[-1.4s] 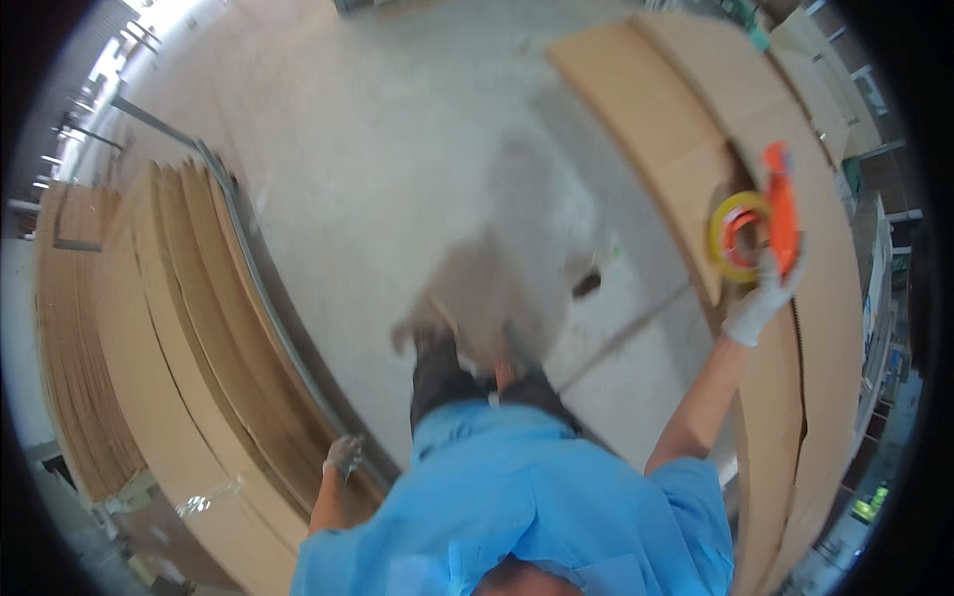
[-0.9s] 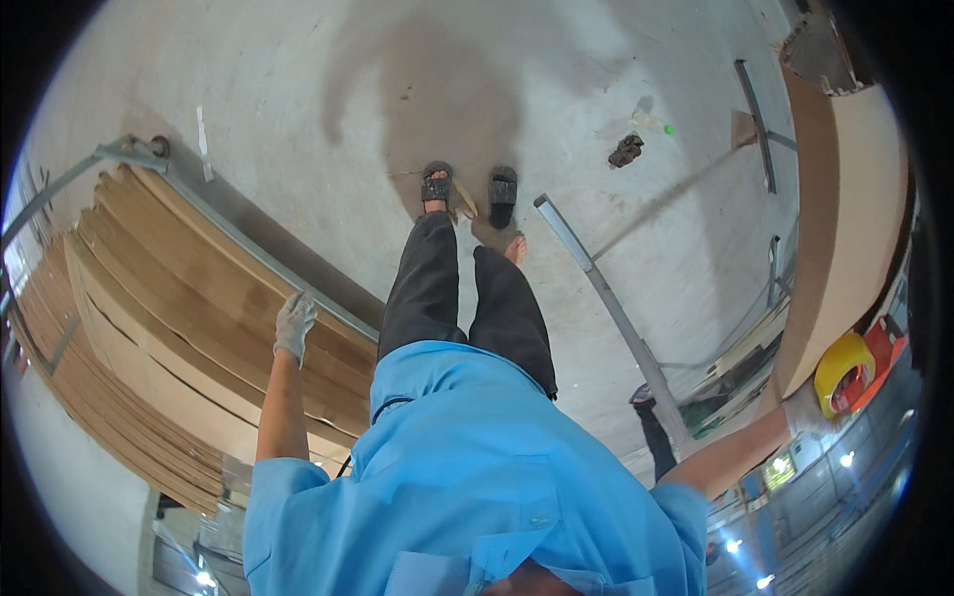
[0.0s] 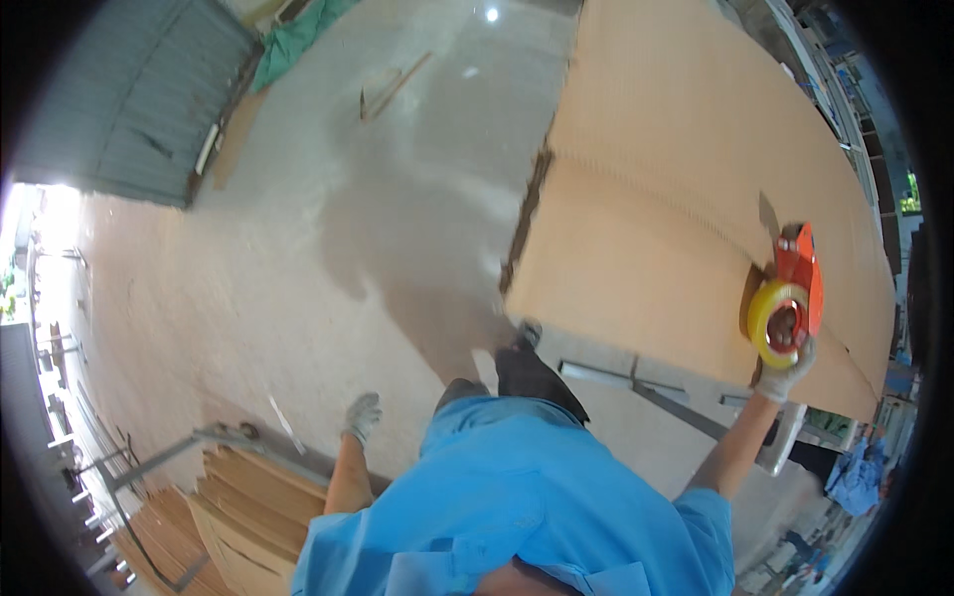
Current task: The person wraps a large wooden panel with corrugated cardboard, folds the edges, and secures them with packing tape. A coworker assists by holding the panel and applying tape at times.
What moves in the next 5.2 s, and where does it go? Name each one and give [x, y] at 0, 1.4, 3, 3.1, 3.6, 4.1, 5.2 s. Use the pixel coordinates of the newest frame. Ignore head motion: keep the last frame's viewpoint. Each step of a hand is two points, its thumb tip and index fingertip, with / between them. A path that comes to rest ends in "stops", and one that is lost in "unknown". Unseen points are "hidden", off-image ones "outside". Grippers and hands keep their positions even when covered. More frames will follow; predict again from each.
orange tape dispenser with yellow tape roll: [784, 305] outside [858, 155] [862, 177] [887, 241] [889, 265] [879, 309]
left hand: [367, 395]/[374, 391] [388, 73]/[385, 80] [684, 29]/[679, 31] [717, 48]/[714, 51] [727, 79]/[720, 77] [830, 174]/[838, 186] [838, 186]/[840, 190]

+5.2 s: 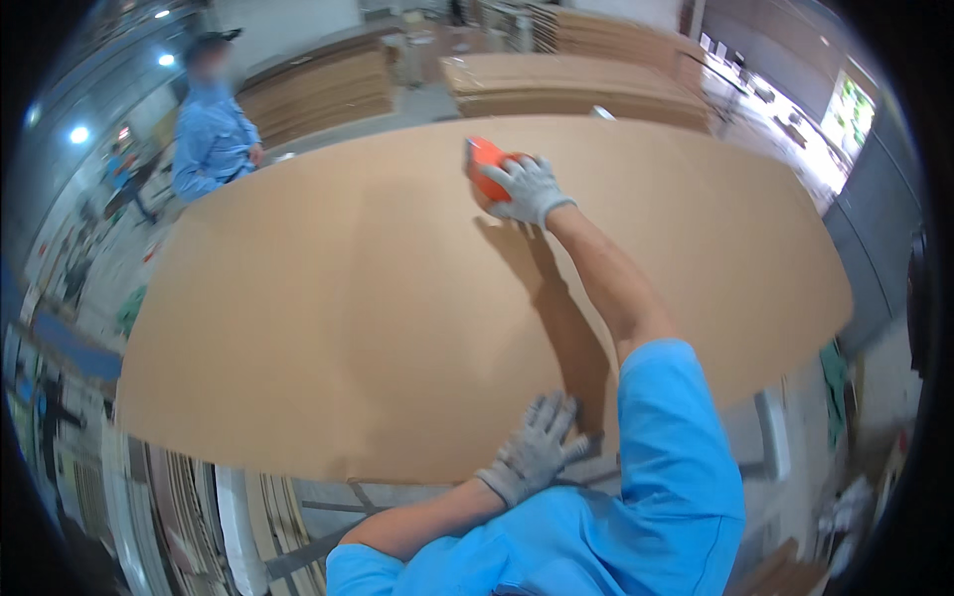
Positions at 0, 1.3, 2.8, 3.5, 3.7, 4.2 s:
orange tape dispenser with yellow tape roll: [495, 174] [501, 192] [501, 192] [494, 159] [502, 150] [522, 216]
left hand: [573, 461]/[592, 430] [550, 478]/[556, 410] [547, 497]/[563, 452] [550, 475]/[565, 440] [553, 475]/[565, 439] [541, 491]/[543, 411]
right hand: [496, 200]/[489, 164] [695, 425]/[724, 407] [571, 383]/[583, 347] [486, 170]/[496, 131] [487, 153]/[514, 121] [503, 202]/[534, 165]

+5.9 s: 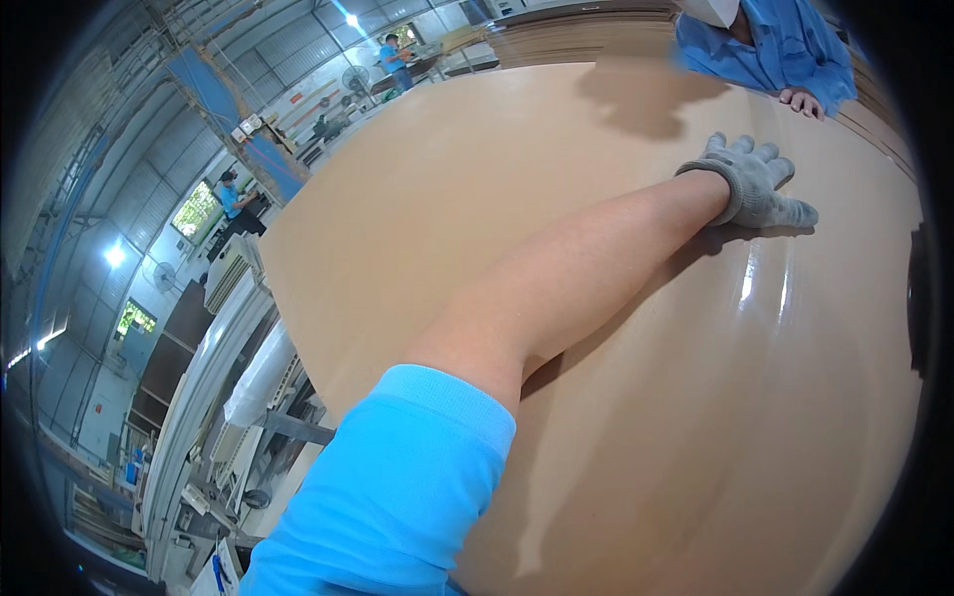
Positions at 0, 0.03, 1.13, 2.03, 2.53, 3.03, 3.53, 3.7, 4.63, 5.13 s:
orange tape dispenser with yellow tape roll: hidden hidden hidden [796, 385] outside outside hidden hidden hidden hidden
left hand: [807, 231]/[780, 172] [808, 232]/[781, 173] [736, 366]/[749, 297] outside/[755, 466] outside [616, 574]/[677, 543] [593, 538]/[635, 556] outside/[730, 592] unknown
right hand: [653, 464]/[670, 458] [653, 464]/[669, 458] outside [823, 533]/[819, 408] outside outside unknown

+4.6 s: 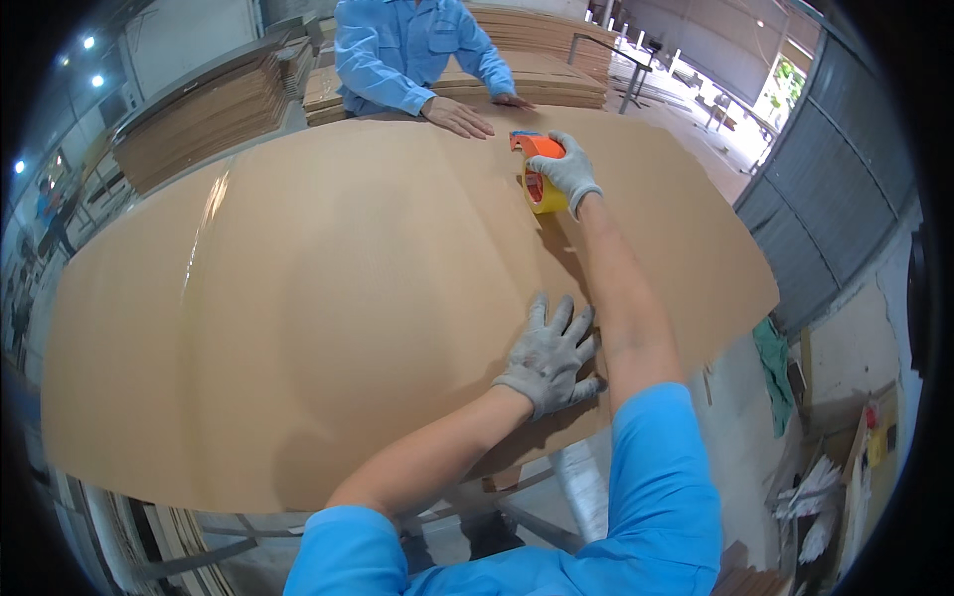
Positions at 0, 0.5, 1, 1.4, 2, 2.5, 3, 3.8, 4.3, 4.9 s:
orange tape dispenser with yellow tape roll: [543, 170] [528, 160] [518, 152] [593, 248] [635, 487] hidden hidden [571, 126] [571, 126] [538, 127]
left hand: [598, 379]/[598, 325] [605, 390]/[595, 333] [604, 392]/[594, 333] [574, 339]/[572, 292] [584, 338]/[573, 294] [584, 308]/[550, 264] [593, 320]/[545, 280] [585, 316]/[551, 268] [560, 238]/[492, 215] [546, 148]/[501, 138]
right hand: [530, 161]/[550, 135] [523, 151]/[541, 125] [512, 146]/[531, 118] [618, 258]/[621, 216] [595, 520]/[595, 471] [558, 412]/[556, 388] [526, 423]/[520, 406] [553, 472]/[550, 458] [664, 457]/[656, 448] [586, 135]/[573, 122]

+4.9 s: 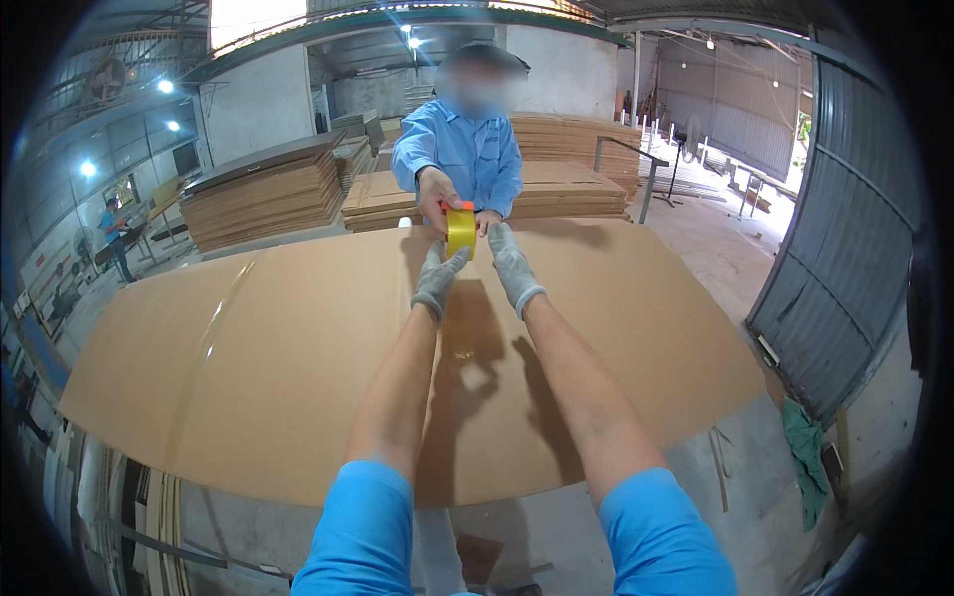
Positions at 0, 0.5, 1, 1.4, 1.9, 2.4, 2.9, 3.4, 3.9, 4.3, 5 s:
orange tape dispenser with yellow tape roll: [459, 229] [471, 270] [497, 541] [534, 577] [534, 578] [577, 592] [543, 333] [572, 341] stops
left hand: [464, 248]/[439, 242] [493, 292]/[472, 279] outside/[508, 575] outside [513, 493]/[521, 456] [496, 495]/[514, 460] [620, 445]/[611, 413] [688, 411]/[674, 379] [677, 403]/[655, 371] [641, 409]/[613, 386] [641, 410]/[609, 388]
right hand: [491, 231]/[497, 221] [489, 252]/[468, 276] [549, 588]/[522, 553] outside/[570, 554] outside/[558, 536] outside/[574, 555] [541, 372]/[525, 334] [772, 383]/[770, 378] [652, 436]/[636, 439] [675, 423]/[649, 440] [667, 416]/[640, 421]

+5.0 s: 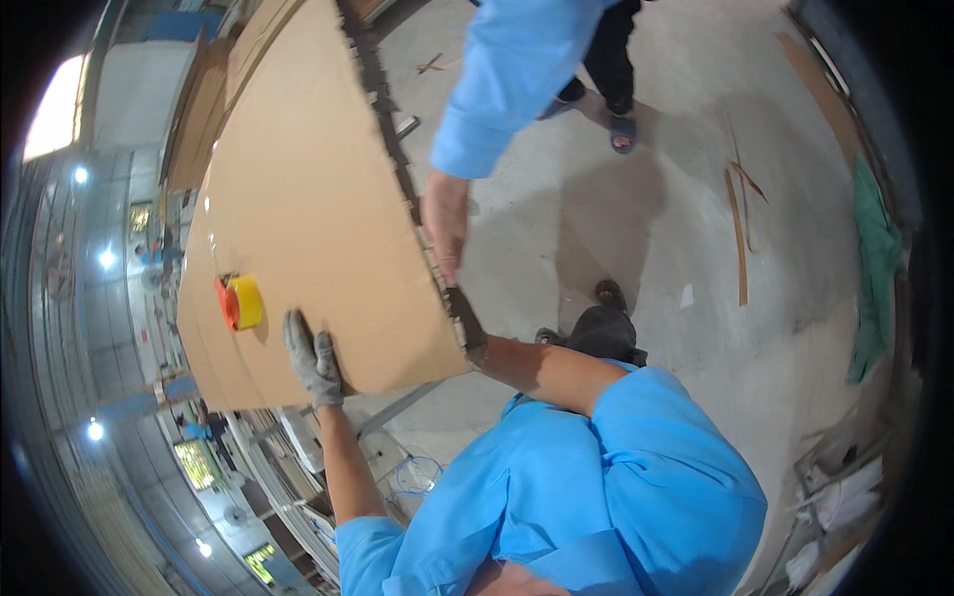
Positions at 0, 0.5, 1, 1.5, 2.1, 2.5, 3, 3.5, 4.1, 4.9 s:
left hand: [323, 331]/[293, 314] [347, 336]/[316, 304] [339, 315]/[326, 288] [333, 310]/[324, 283] stops
right hand: [425, 285]/[389, 294] [427, 301]/[394, 313] [431, 303]/[402, 302] [553, 313]/[546, 309] [524, 333]/[529, 333] [522, 339]/[525, 336] [514, 340]/[516, 339] [514, 338]/[516, 338] [517, 339]/[517, 339] [529, 337]/[532, 330]

